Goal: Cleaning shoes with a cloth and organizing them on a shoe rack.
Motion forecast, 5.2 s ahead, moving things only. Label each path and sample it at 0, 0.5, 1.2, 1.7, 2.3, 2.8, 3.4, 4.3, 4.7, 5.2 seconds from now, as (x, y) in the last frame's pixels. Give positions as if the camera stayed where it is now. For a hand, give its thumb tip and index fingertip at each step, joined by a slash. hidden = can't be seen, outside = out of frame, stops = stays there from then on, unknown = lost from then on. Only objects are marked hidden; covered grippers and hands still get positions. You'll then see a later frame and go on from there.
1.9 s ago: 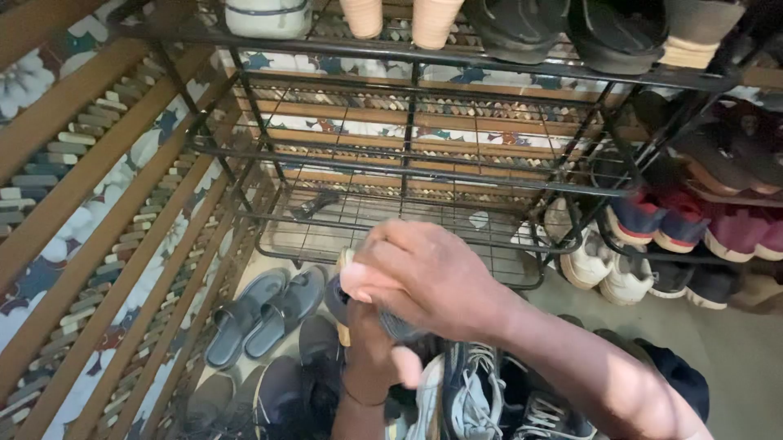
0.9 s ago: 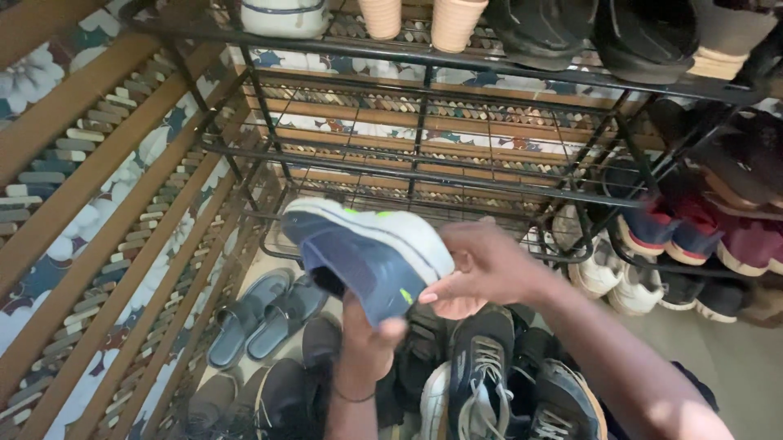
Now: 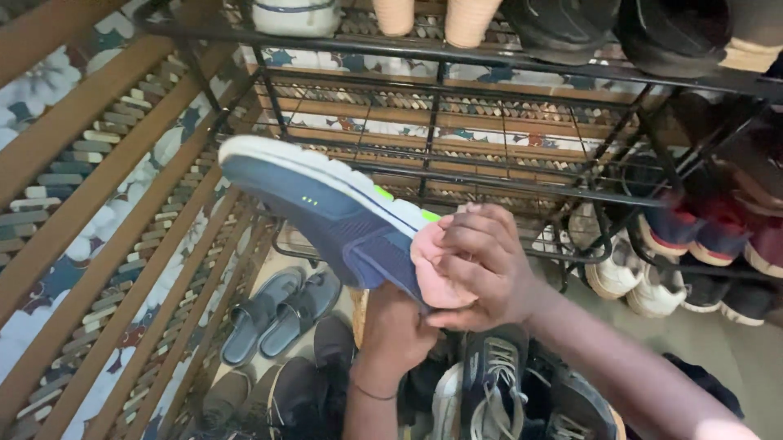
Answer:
pink cloth: (438, 266) (480, 200) (484, 298) (435, 269) (393, 209) (338, 251) (351, 313) (397, 321) (460, 291) (479, 285)
navy slip-on shoe with white sole: (343, 220) (463, 247) (417, 233) (370, 283) (308, 158) (148, 7) outside outside hidden hidden
cream velcro sneaker: (357, 312) (357, 312) (357, 312) (357, 312) (357, 312) (357, 312) (357, 312) (357, 312) (387, 303) (348, 296)
left hand: (438, 309)/(444, 275) (511, 354)/(529, 337) (483, 340)/(486, 320) (455, 367)/(431, 345) (377, 302)/(240, 280) (217, 96)/(44, 44) outside (372, 342)/(380, 306) (384, 356)/(391, 318) (323, 333)/(336, 301)
right hand: (426, 320)/(439, 260) (465, 204)/(480, 179) (490, 323)/(468, 289) (442, 305)/(402, 274) (365, 249)/(353, 197) (315, 288)/(319, 228) (338, 354)/(328, 302) (400, 344)/(384, 308) (457, 310)/(450, 277) (482, 303)/(473, 271)

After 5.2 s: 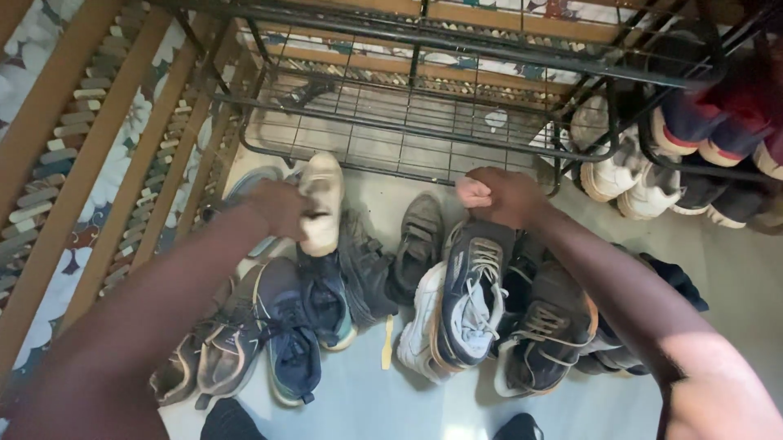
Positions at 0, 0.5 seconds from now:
pink cloth: (473, 192) (519, 164)
left hand: (300, 243)/(314, 209) (369, 270)/(360, 238)
right hand: (474, 211)/(468, 177) (517, 184)/(524, 152)

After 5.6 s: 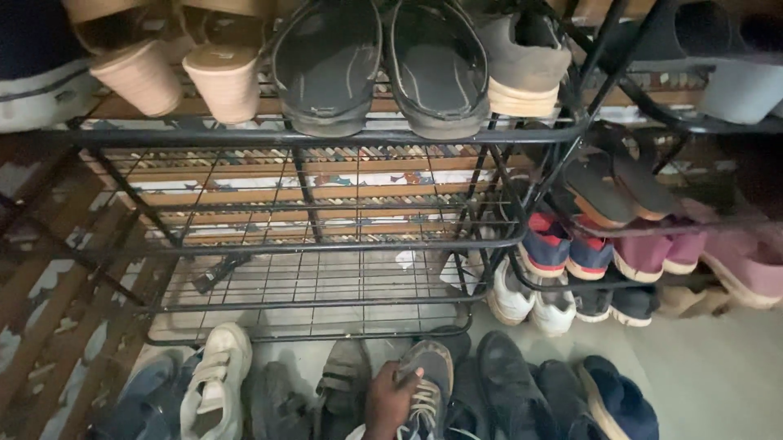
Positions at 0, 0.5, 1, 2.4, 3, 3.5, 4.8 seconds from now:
navy lace-up sneaker with tan sole: (425, 394) (414, 388) outside outside outside stops
black velcro shoe: (467, 403) (467, 403) (467, 403) (461, 410) outside outside hidden
left hand: (421, 368)/(406, 365) (412, 357)/(408, 352) (349, 385)/(352, 363) (450, 433)/(448, 392) outside outside unknown

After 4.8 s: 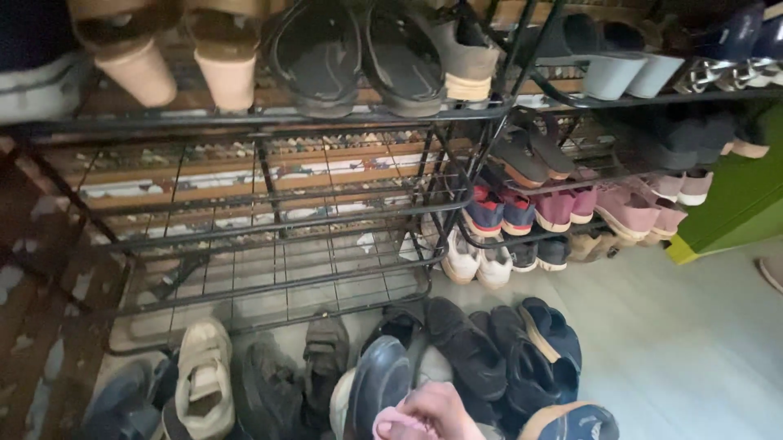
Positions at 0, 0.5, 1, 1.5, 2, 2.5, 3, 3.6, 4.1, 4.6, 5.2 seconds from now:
pink cloth: (401, 425) outside (440, 381) (440, 377) (431, 378) (434, 405) outside outside outside outside (435, 352)
black velcro shoe: hidden (377, 396) outside outside outside outside outside (355, 438) outside (321, 415) outside
right hand: (391, 423)/(405, 408) outside (448, 409)/(444, 376) (455, 418)/(448, 384) (455, 423)/(445, 377) (450, 428)/(436, 393) outside outside outside outside (452, 364)/(447, 341)

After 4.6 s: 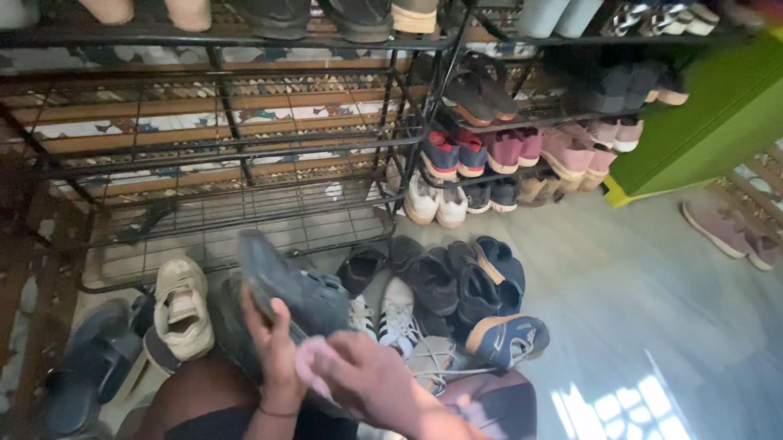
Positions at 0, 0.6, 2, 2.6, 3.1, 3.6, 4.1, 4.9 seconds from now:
pink cloth: (313, 363) (392, 248) (362, 270) (387, 316) (407, 351) (444, 254) hidden hidden
black velcro shoe: (296, 306) (384, 352) (337, 343) (306, 326) (350, 314) (403, 156) (393, 92) (401, 84)
left hand: (278, 306)/(253, 284) (381, 349)/(355, 304) (291, 343)/(334, 324) (261, 322)/(298, 301) (325, 325)/(307, 292) (420, 188)/(376, 147) (412, 113)/(370, 84) (423, 119)/(380, 78)
right hand: (333, 377)/(322, 352) (408, 260)/(402, 238) (367, 293)/(372, 271) (386, 407)/(383, 358) (386, 390)/(387, 327) (436, 268)/(445, 220) unknown

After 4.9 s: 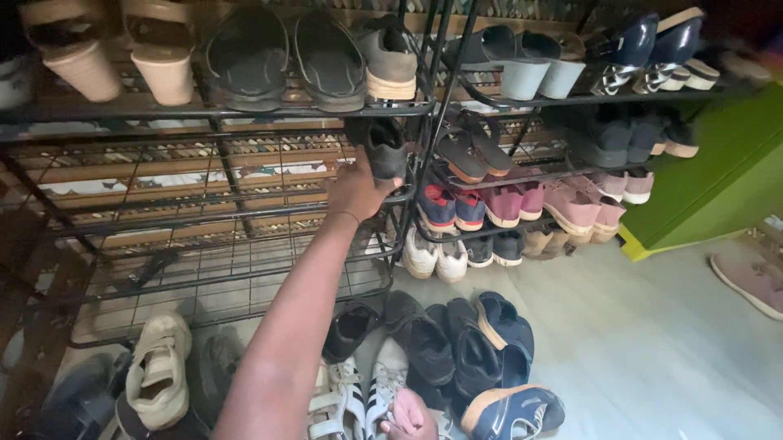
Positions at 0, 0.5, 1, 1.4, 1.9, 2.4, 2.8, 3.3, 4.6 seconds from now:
pink cloth: hidden (404, 425) (404, 420) (371, 422) outside outside (333, 439) (317, 402) (363, 390)
black velcro shoe: (383, 147) (368, 165) stops
black velcro shoe: (350, 330) (350, 330) (347, 334) (327, 398) outside outside outside outside outside
left hand: (399, 183)/(356, 144) (336, 276)/(328, 263) (340, 360)/(336, 346) (331, 437)/(318, 427) outside/(249, 414) (267, 435)/(298, 407) outside/(289, 413) outside/(297, 419) outside/(297, 415)

